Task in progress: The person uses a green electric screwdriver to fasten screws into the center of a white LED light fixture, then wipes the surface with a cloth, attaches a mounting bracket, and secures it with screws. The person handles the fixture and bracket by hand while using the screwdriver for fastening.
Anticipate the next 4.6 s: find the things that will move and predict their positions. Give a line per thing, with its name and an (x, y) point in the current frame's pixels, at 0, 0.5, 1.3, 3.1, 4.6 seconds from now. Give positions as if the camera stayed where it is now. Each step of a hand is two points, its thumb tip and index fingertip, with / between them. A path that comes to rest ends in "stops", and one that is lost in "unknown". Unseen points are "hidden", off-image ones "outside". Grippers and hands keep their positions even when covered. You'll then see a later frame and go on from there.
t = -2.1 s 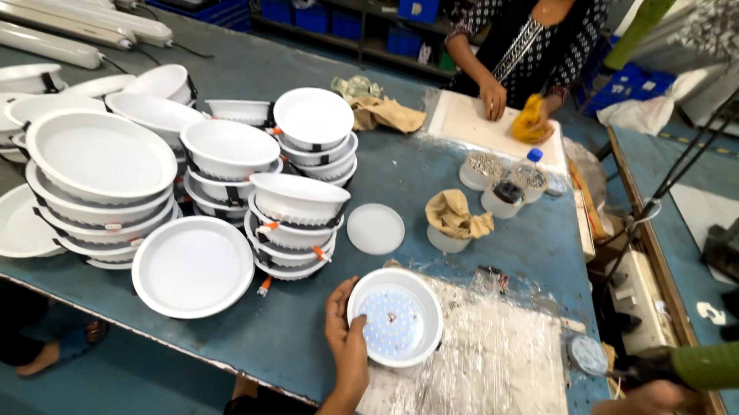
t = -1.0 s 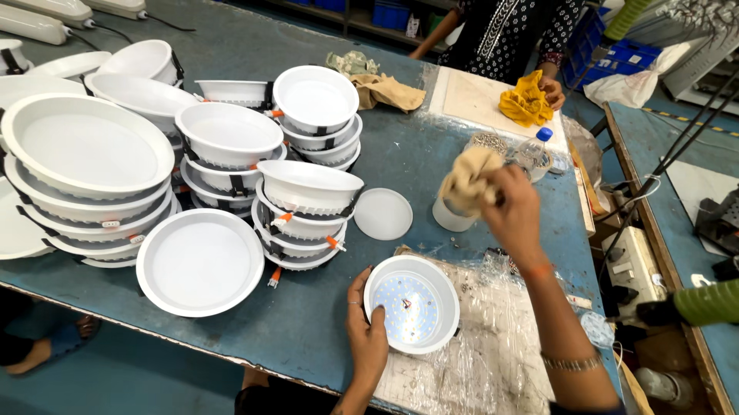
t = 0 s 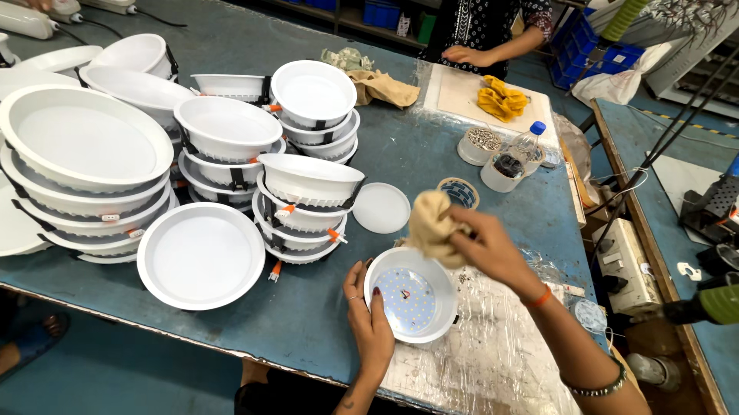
white round LED light fixture: (410, 295) (413, 291) (414, 297) (417, 297) (451, 334)
beige wiping cloth: (436, 228) (401, 305) (458, 305) (431, 222) (431, 222)
green electric screwdriver: (709, 305) (709, 305) (709, 305) (709, 305) (631, 323)
left hand: (375, 293)/(358, 264) (374, 292)/(360, 263) (371, 285)/(366, 263) (394, 304)/(388, 292) (413, 304)/(411, 302)
right hand: (447, 242)/(434, 226) (416, 316)/(402, 307) (486, 318)/(471, 308) (663, 305)/(671, 292) (687, 321)/(672, 326)

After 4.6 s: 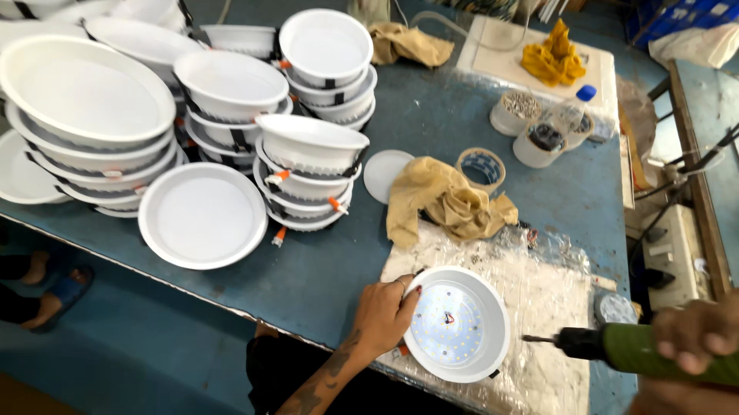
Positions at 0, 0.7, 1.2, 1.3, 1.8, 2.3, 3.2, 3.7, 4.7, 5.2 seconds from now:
white round LED light fixture: (455, 324) (451, 324) (449, 323) (449, 321) (450, 320) (447, 317) (447, 323) (446, 325) (439, 319) (432, 320)
green electric screwdriver: (652, 349) (540, 301) (534, 300) (527, 297) (514, 280) (502, 271) (482, 275) (480, 281) (476, 284) (484, 295)
left hand: (417, 289)/(417, 286) (427, 296)/(429, 277) stops
right hand: outside/(718, 346) (558, 333)/(509, 290) (557, 330)/(508, 288) (548, 324)/(500, 284) (537, 313)/(490, 275) (531, 317)/(479, 271) (506, 321)/(463, 274) (507, 328)/(462, 275) (518, 333)/(468, 283) (541, 349)/(485, 288)

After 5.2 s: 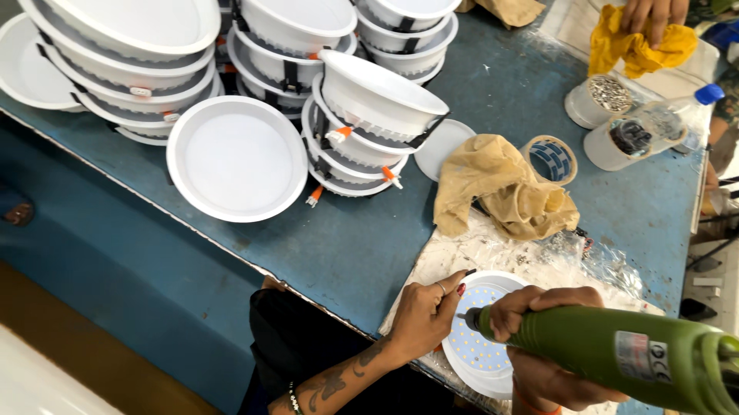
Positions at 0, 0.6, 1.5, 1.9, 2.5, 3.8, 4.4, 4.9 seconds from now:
white round LED light fixture: (487, 337) (486, 337) (503, 366) (523, 365) (567, 371) (567, 371) (514, 362) (508, 388)
beige wiping cloth: (501, 188) (501, 188) (501, 188) (501, 188) (505, 195) (487, 275) (462, 323) (525, 263)
green electric screwdriver: (606, 346) (614, 340) outside outside outside stops
left hand: (460, 288)/(464, 269) (456, 288)/(459, 270) (454, 298)/(457, 278) (456, 299)/(462, 278) (500, 232)/(522, 181) (466, 291)/(477, 274) (421, 309)/(429, 281) (423, 313)/(428, 287)
right hand: (625, 398)/(542, 302) (632, 379)/(552, 305) outside outside outside (500, 317)/(493, 272) (467, 376)/(458, 372) (563, 318)/(540, 295)

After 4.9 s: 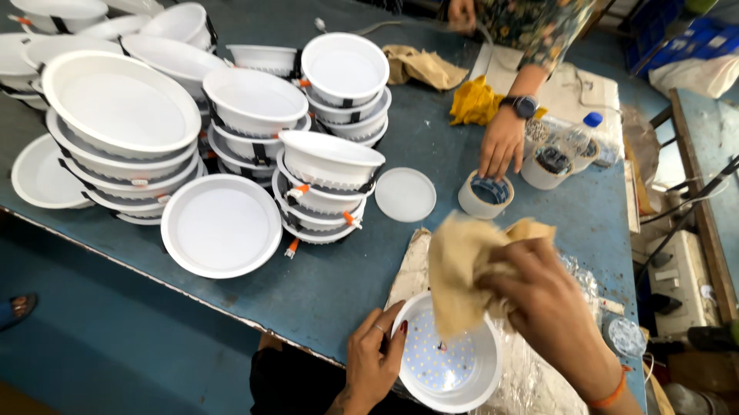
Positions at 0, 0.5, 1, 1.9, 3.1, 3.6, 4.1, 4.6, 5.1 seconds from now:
white round LED light fixture: (447, 353) (451, 349) (451, 349) (451, 349) (462, 346) (467, 323) (484, 324) stops
beige wiping cloth: (473, 267) (384, 264) (367, 269) (364, 242) (374, 253) stops
white round diffuser cover: (405, 195) (405, 195) (405, 195) (499, 239) (385, 274) (393, 280) (469, 320) (491, 355) (475, 325)
left hand: (401, 326)/(402, 303) (370, 320)/(350, 283) (355, 312)/(362, 262) (407, 282)/(394, 241) (333, 284)/(371, 270) (352, 291)/(376, 279) (444, 335)/(442, 298) (468, 381)/(444, 320) (450, 354)/(440, 294)
right hand: (506, 306)/(483, 289) (404, 279)/(381, 264) (424, 225)/(416, 215) (528, 265)/(530, 250) (489, 314)/(496, 296) (506, 331)/(513, 316) (501, 348)/(507, 308) (519, 389)/(533, 358) (488, 372)/(507, 335)

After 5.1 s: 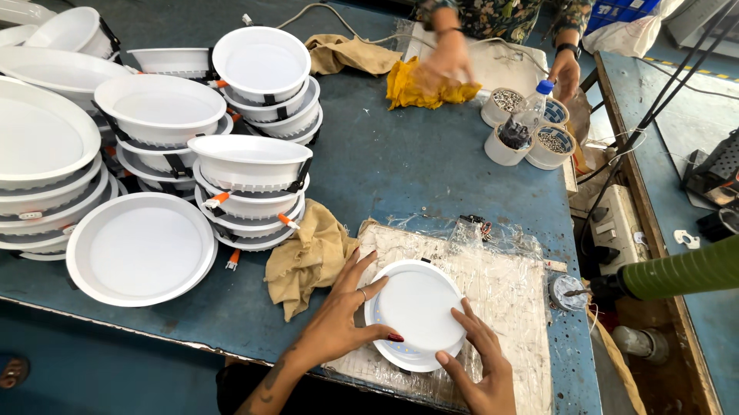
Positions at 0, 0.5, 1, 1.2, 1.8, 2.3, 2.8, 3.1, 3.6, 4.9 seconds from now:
white round LED light fixture: (416, 316) (410, 308) (410, 306) (410, 305) (415, 300) (412, 314) (434, 320) (439, 321) (443, 322) (441, 312)
left hand: (398, 342)/(386, 283) (389, 341)/(383, 279) (387, 334)/(385, 281) (389, 329)/(385, 282) (411, 340)/(386, 290) (393, 317)/(382, 270) (420, 332)/(423, 285) (403, 331)/(423, 281) (407, 337)/(438, 281) (428, 336)/(442, 296)
right hand: (439, 353)/(455, 313) (429, 355)/(446, 311) (431, 353)/(444, 312) (431, 353)/(442, 317) (426, 342)/(428, 316) (435, 318)/(459, 296) (445, 334)/(466, 330) (445, 329)/(462, 323) (432, 351)/(445, 297) (446, 298)/(447, 316)

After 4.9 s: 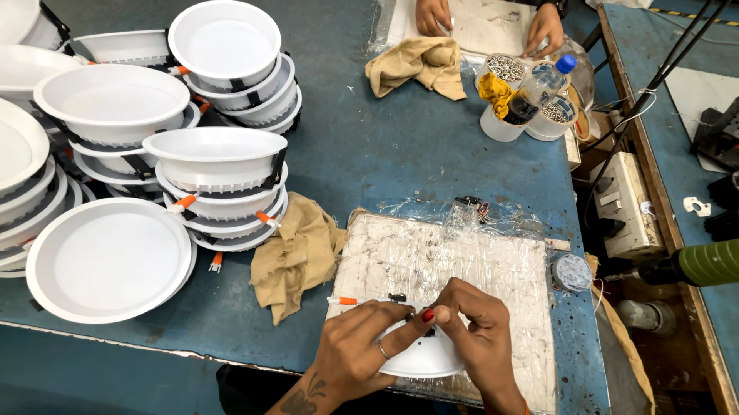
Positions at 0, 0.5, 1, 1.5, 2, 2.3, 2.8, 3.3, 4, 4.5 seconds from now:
white round LED light fixture: (420, 348) (406, 345) (404, 348) (407, 352) (408, 356) stops
left hand: (417, 352)/(430, 311) (410, 344)/(419, 322) (404, 343)/(416, 331) (403, 350)/(417, 337) (401, 354)/(422, 348) (404, 354)/(420, 346) (404, 357)/(418, 346) (402, 360)/(418, 350) (403, 373)/(416, 367) (430, 393)/(420, 356)
right hand: (436, 308)/(439, 326) (410, 340)/(424, 323) (411, 343)/(423, 329) (416, 349)/(426, 333) (415, 342)/(430, 336) (410, 342)/(427, 332) (403, 349)/(426, 332) (420, 345)/(425, 328) (432, 386)/(430, 350) (413, 270)/(406, 262)

